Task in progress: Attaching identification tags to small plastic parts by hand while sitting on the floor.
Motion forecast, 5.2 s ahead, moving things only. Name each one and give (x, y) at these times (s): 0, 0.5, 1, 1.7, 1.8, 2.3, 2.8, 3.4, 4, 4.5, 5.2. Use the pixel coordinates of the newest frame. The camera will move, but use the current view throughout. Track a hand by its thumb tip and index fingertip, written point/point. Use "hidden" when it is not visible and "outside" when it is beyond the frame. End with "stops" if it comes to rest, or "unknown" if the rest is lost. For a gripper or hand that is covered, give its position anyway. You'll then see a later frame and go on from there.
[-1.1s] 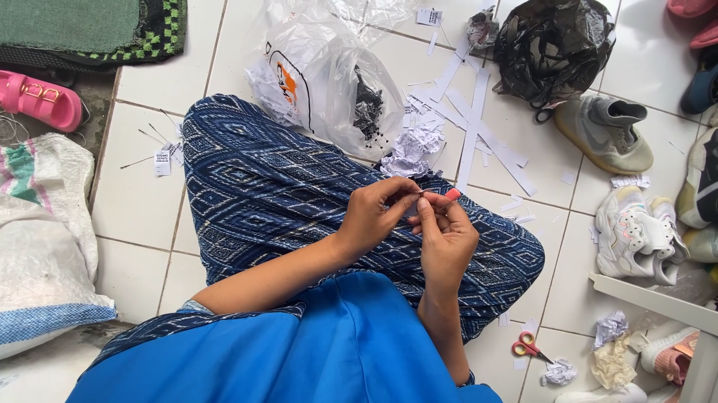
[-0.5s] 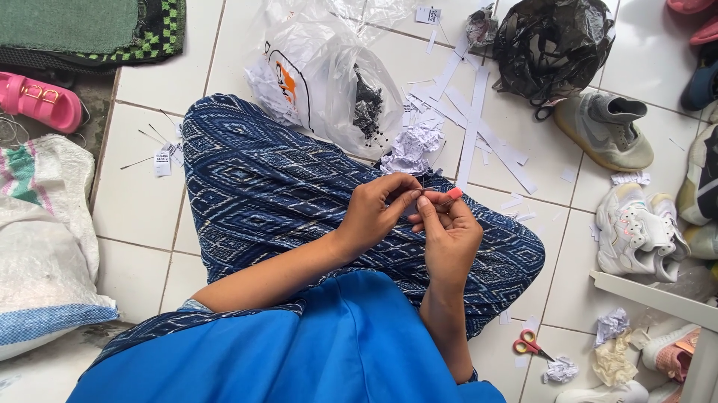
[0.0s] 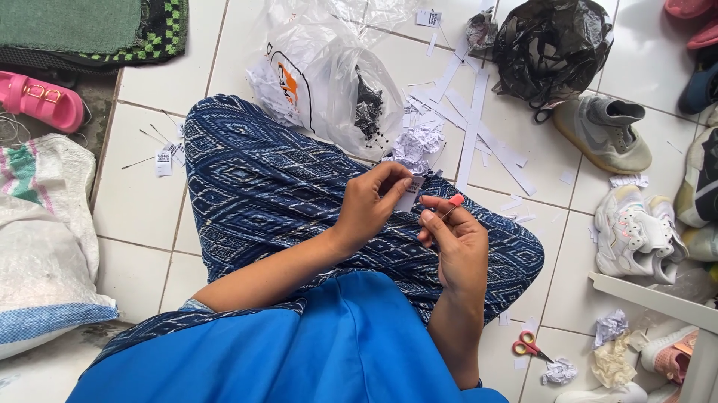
left hand: (409, 179)/(412, 178) (418, 187)/(422, 183) (419, 186)/(423, 183) (412, 191)/(417, 187) (412, 190)/(417, 186) (410, 196)/(416, 192) (413, 190)/(418, 188) (412, 189)/(417, 187) stops
right hand: (425, 212)/(426, 198) (424, 208)/(426, 195) (424, 207)/(426, 194) (416, 206)/(418, 197) (416, 204)/(417, 196) (417, 200)/(419, 195) (424, 196)/(424, 195) (430, 196)/(423, 200) (430, 193)/(425, 196) (428, 194)/(423, 199) (426, 202)/(424, 193)

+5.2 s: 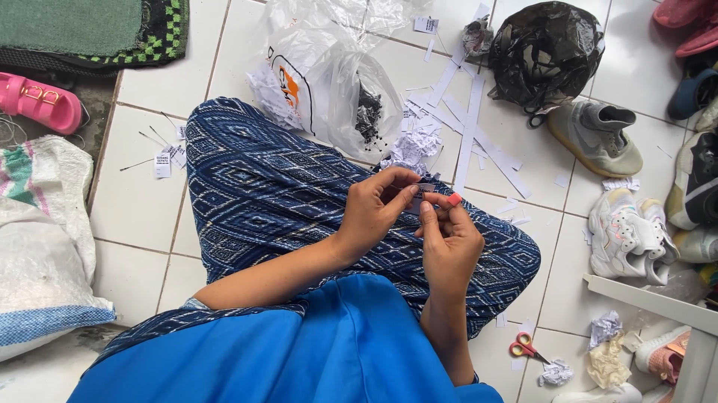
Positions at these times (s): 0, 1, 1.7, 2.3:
white paper barcode tag: (418, 198) (416, 199) (409, 196) (363, 155)
pink-handled needle tool: (452, 201) (450, 198) (443, 186) (462, 169)
left hand: (418, 187)/(423, 179) (419, 187)/(423, 181) (410, 181)/(416, 177) (359, 140)/(362, 139)
right hand: (427, 204)/(425, 195) (424, 202)/(423, 194) (418, 190)/(417, 190) (453, 177)/(455, 177)

